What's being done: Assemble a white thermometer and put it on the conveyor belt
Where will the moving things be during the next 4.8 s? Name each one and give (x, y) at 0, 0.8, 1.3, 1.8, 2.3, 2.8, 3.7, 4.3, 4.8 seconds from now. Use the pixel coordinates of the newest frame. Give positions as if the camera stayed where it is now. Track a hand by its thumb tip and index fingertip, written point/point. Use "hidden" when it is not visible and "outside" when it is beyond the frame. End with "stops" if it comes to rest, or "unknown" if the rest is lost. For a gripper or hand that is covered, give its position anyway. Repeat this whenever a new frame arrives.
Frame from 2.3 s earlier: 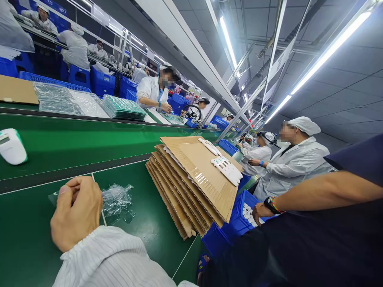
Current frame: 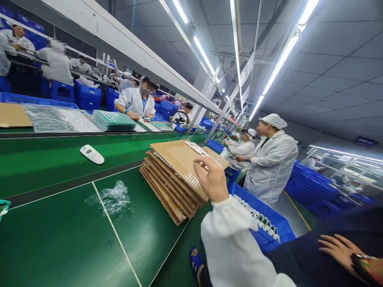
white thermometer front cover: hidden (203, 159) (189, 155) (155, 179) (11, 243) (15, 240) (5, 246) (1, 243) (58, 168)
right hand: (197, 164)/(192, 162) (204, 165)/(205, 165) (189, 161)/(192, 164) (141, 177)/(148, 177) (13, 222)/(35, 201) (15, 227)/(32, 206) (29, 216)/(14, 225) outside/(5, 231) (60, 175)/(60, 163)

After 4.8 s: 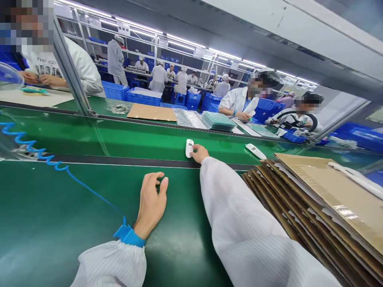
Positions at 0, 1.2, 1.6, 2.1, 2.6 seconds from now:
white thermometer front cover: (189, 148) (213, 152) stops
left hand: (165, 177)/(164, 175) (152, 179)/(151, 175) stops
right hand: (190, 153)/(190, 145) (200, 179)/(194, 175) (195, 185)/(188, 183) (199, 186)/(190, 181) (200, 187)/(191, 181)

